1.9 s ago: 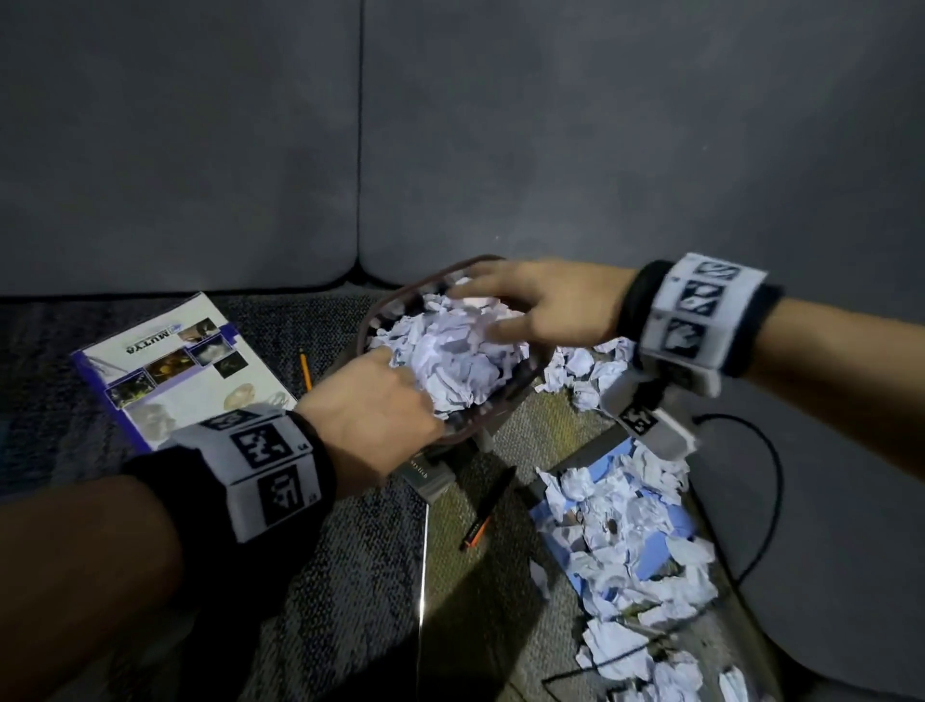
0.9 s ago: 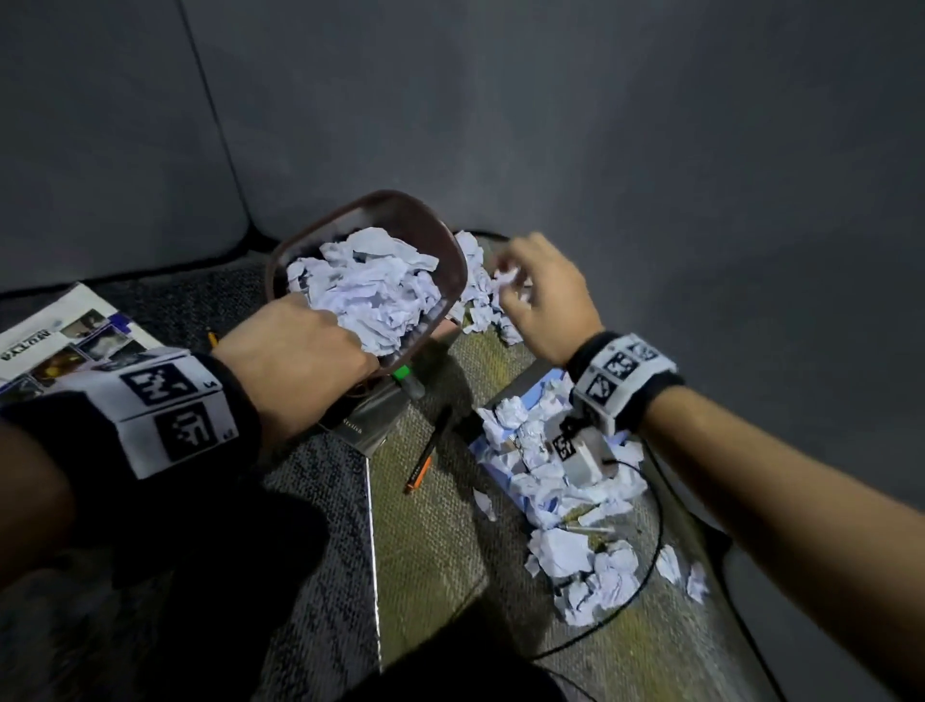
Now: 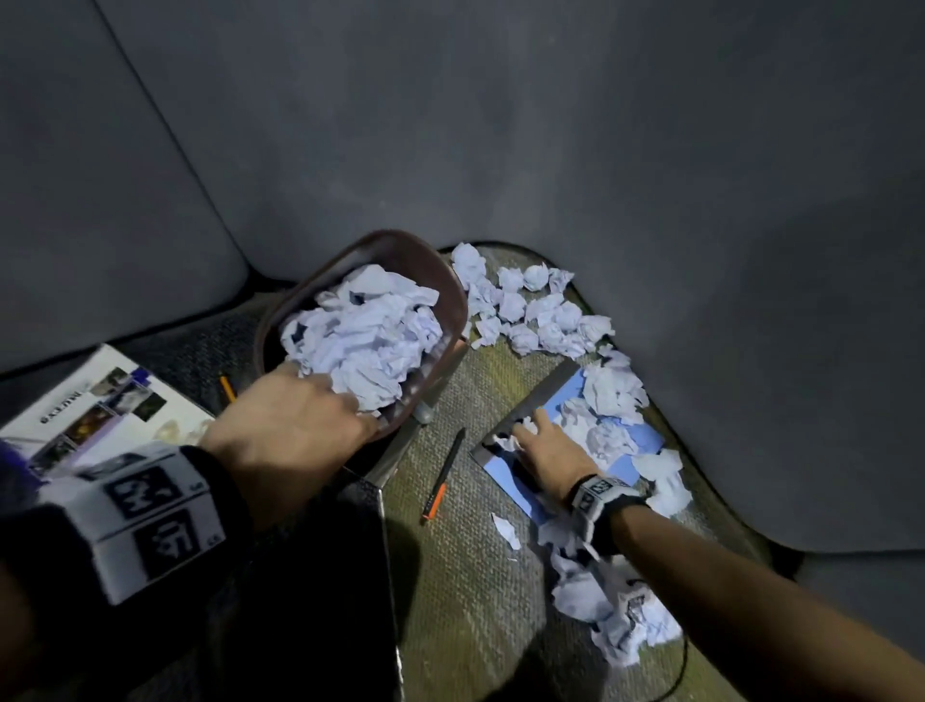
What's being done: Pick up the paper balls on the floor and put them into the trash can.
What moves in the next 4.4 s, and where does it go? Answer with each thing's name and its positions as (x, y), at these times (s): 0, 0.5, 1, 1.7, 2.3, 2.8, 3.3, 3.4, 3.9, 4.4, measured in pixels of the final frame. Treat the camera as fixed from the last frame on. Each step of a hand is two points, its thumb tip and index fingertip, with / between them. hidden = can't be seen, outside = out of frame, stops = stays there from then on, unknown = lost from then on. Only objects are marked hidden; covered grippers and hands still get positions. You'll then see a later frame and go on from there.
brown plastic trash can: (364, 333) (333, 336) (326, 344) (324, 336) (329, 338) (404, 312) (471, 348) (476, 348) (525, 361) (559, 393)
handful of crumpled white paper scraps: (523, 437) (326, 320) (329, 355) hidden hidden hidden hidden hidden hidden hidden
bunch of crumpled white paper: (610, 601) (610, 601) (610, 601) (610, 601) (610, 601) (610, 601) (592, 595) (589, 589) (631, 612) (653, 616)
left hand: (358, 432)/(380, 423) (319, 425)/(338, 419) (309, 425)/(322, 427) (301, 425)/(320, 426) (308, 424)/(329, 422) (334, 430)/(343, 440) (426, 436)/(444, 434) (432, 436)/(443, 438) (482, 445)/(470, 456) (520, 486)/(531, 479)
right hand: (518, 445)/(516, 433) (303, 318)/(338, 326) (287, 315)/(306, 329) (352, 368)/(345, 383) (370, 380)/(395, 388) (554, 504)/(559, 436) (525, 604)/(499, 522) (527, 598)/(495, 535) (599, 538)/(576, 523) (594, 647)/(623, 569)

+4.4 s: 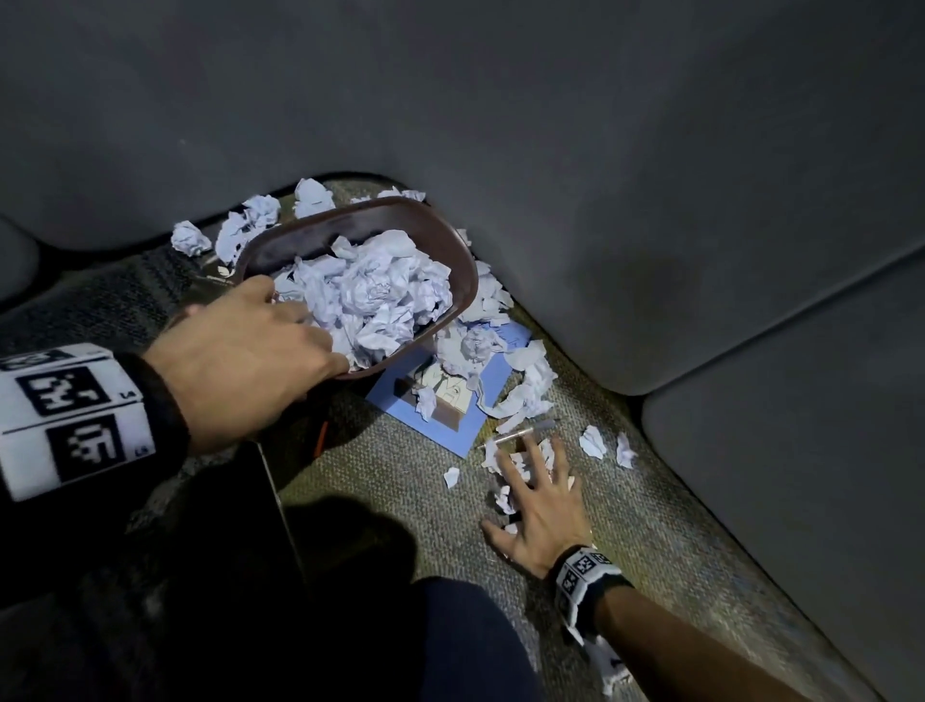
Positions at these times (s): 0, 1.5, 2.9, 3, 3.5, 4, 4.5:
brown plastic trash can: (357, 287) (340, 306) (343, 279) (353, 281) (354, 284) (345, 283) (345, 279)
bunch of crumpled white paper: (523, 478) (356, 319) hidden hidden hidden hidden hidden
small white paper scrap: (593, 441) (593, 441) (593, 441) (591, 428) (577, 405) hidden hidden
small white paper scrap: (624, 450) (624, 450) hidden hidden (590, 404) hidden hidden
left hand: (335, 382)/(351, 376) (303, 390)/(319, 389) (324, 372)/(347, 371) (339, 375)/(355, 374) (343, 386)/(354, 382) (329, 388)/(335, 386) (330, 379)/(334, 380)
right hand: (481, 518)/(501, 449) (308, 304)/(373, 313) (552, 357)/(553, 349) (577, 426)/(597, 412) (584, 419)/(581, 418) (490, 423)/(510, 351) (524, 396)/(523, 401)

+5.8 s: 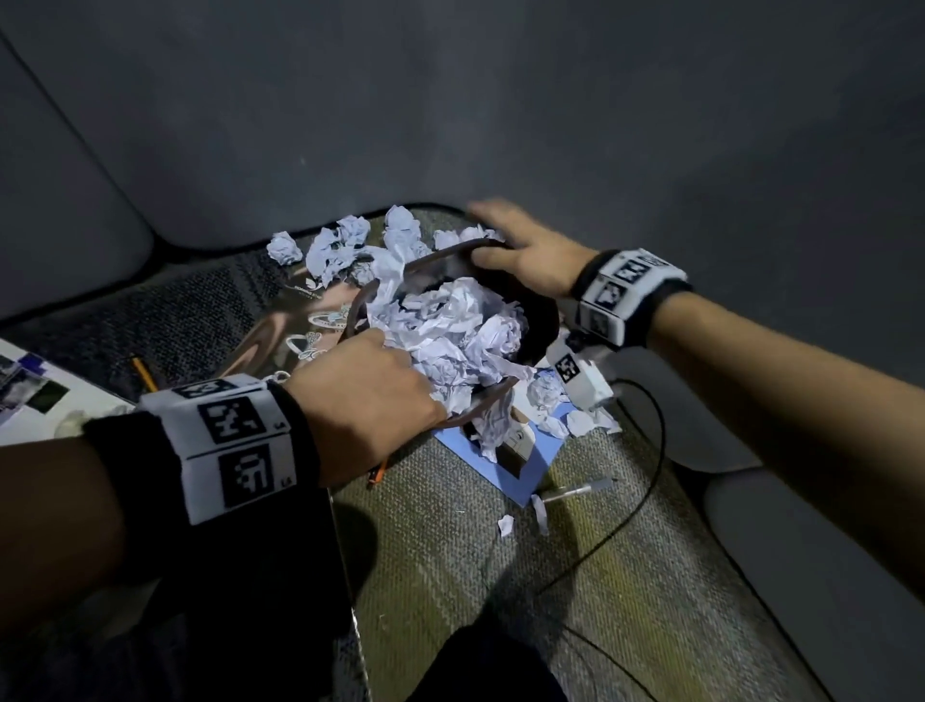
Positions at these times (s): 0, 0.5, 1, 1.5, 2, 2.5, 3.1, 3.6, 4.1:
brown plastic trash can: (452, 330) (388, 262) (402, 289) (401, 291) (399, 294) (396, 294) (400, 293) stops
clump of torn white paper: (393, 282) (304, 208) (333, 235) stops
wad of crumpled white paper: (513, 408) (513, 408) (513, 408) (513, 408) (513, 408) (513, 408) (511, 398) (523, 397) (534, 395)
left hand: (426, 417)/(428, 420) (321, 371)/(328, 373) (318, 394)/(337, 389) (326, 399)/(333, 386) (354, 384)/(356, 375) (359, 386)/(364, 376) (347, 399)/(354, 386) (355, 379)/(364, 385) (341, 399)/(348, 403)
right hand: (473, 261)/(467, 217) (590, 415)/(589, 387) (536, 490)/(533, 471) (539, 501)/(525, 495) (562, 502)/(534, 460) (513, 497)/(503, 490) (510, 421)/(511, 397) (484, 436)/(485, 413) (526, 393)/(549, 383)

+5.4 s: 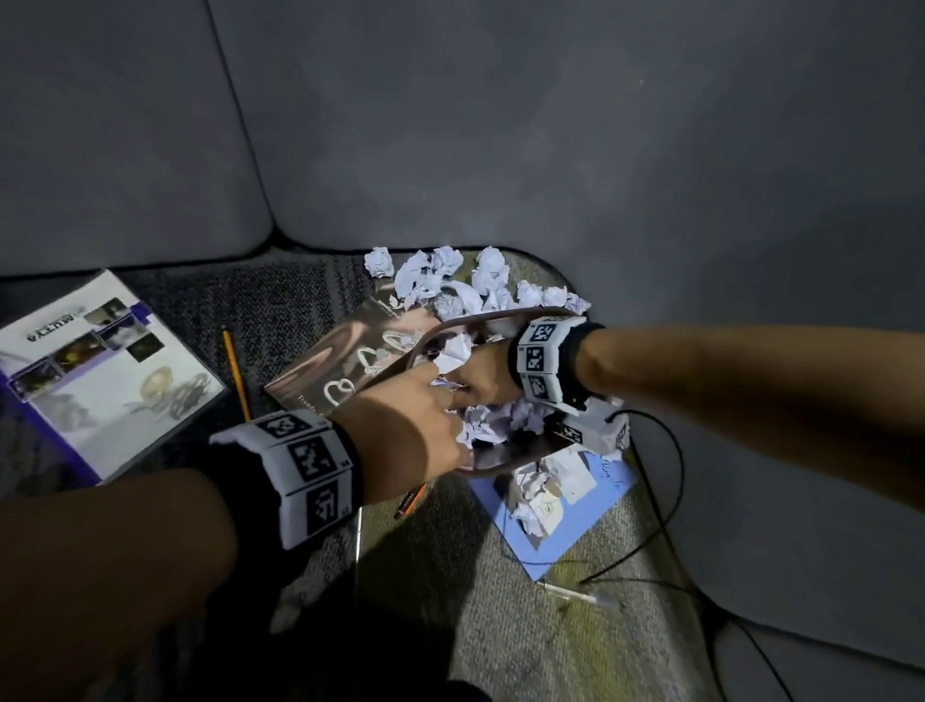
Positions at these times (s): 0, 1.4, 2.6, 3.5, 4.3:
brown plastic trash can: (494, 391) (498, 382) (415, 266) stops
crumpled white paper ball: (606, 434) (606, 434) (585, 424) (597, 416) (590, 407)
left hand: (428, 455)/(438, 448) (426, 437)/(434, 430) (401, 351)/(409, 326) (402, 361)/(403, 342) (360, 375)/(396, 355)
right hand: (458, 398)/(464, 394) (484, 376)/(459, 373) (534, 463)/(545, 413) (597, 424)/(593, 407) (588, 402)/(595, 404)

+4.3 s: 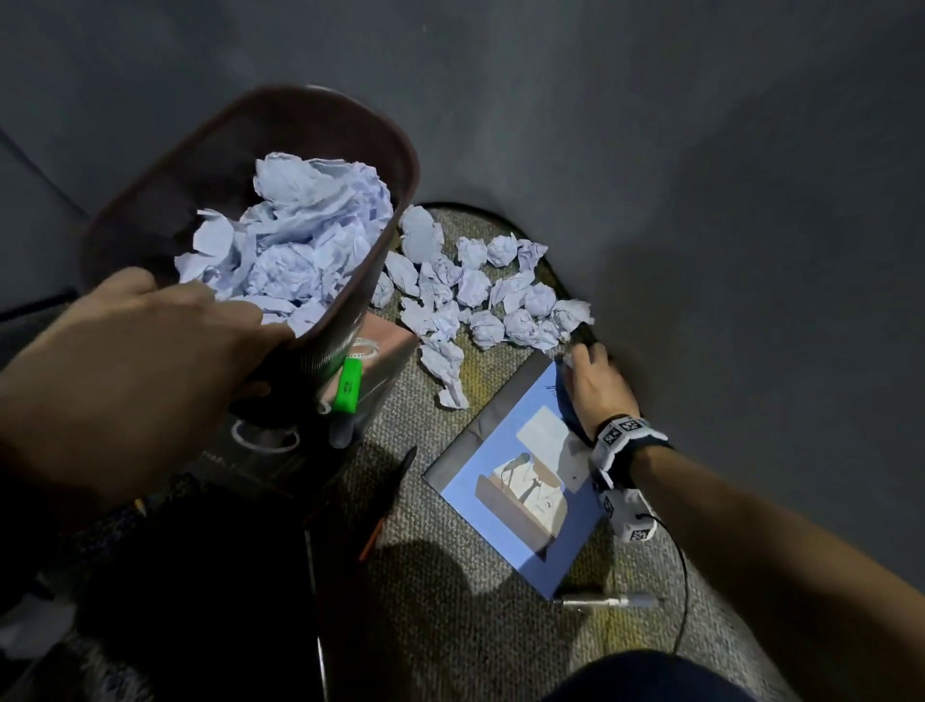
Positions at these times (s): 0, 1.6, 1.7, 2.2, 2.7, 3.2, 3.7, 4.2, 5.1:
brown plastic trash can: (260, 232) (219, 250) (214, 249) (230, 254) (234, 253) (234, 245) (220, 244) (206, 235) (163, 184)
crumpled white paper ball: (574, 369) (245, 282) hidden hidden hidden hidden hidden hidden hidden
left hand: (219, 416)/(256, 377) (215, 382)/(272, 358) (221, 378)/(273, 355) (211, 377)/(267, 359) (228, 369)/(278, 359) (221, 376)/(272, 360) (225, 376)/(260, 356) (204, 360)/(248, 344) (168, 303)/(235, 298)
right hand: (570, 365)/(579, 365) (207, 308)/(263, 283) (182, 299)/(247, 254) (179, 187)/(211, 175) (285, 322)/(302, 328) (239, 243)/(269, 239) (239, 278)/(260, 296) (265, 279)/(271, 290) (411, 125)/(411, 110)

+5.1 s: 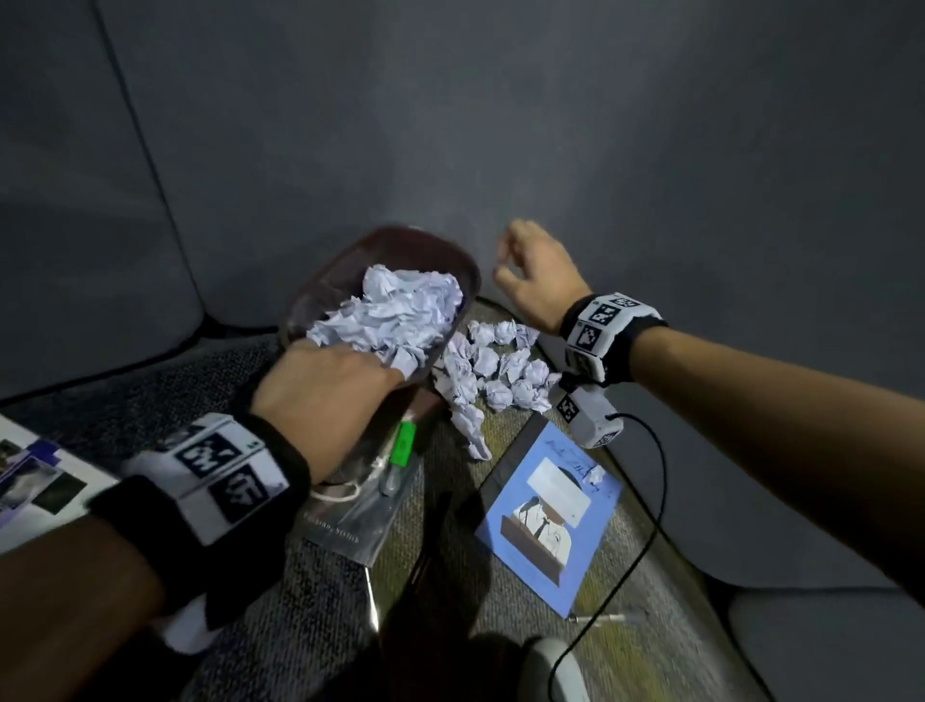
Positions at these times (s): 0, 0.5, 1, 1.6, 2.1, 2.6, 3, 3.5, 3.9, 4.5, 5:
brown plastic trash can: (382, 311) (361, 292) (383, 295) (399, 302) (406, 303) (394, 319) (393, 335) (390, 327) (394, 327) (383, 326) (385, 323)
bunch of white paper balls: (503, 376) (503, 376) (527, 366) (524, 364) (507, 367) (531, 243) (366, 315) (394, 312) (388, 293) (363, 292) (354, 313)
left hand: (385, 385)/(406, 380) (360, 376)/(386, 361) (396, 371)/(394, 374) (381, 426)/(391, 415) (388, 431)/(402, 416) (387, 406)/(397, 395) (373, 424)/(382, 414) (381, 402)/(399, 396) stops
right hand: (499, 269)/(500, 261) (444, 433)/(443, 402) (536, 374)/(532, 354) (498, 379)/(528, 362) (474, 387)/(495, 371) (503, 286)/(513, 275) (382, 374)/(403, 348) (345, 315)/(354, 314) (386, 261)/(387, 280) (402, 360)/(427, 351) (398, 331)/(416, 337)

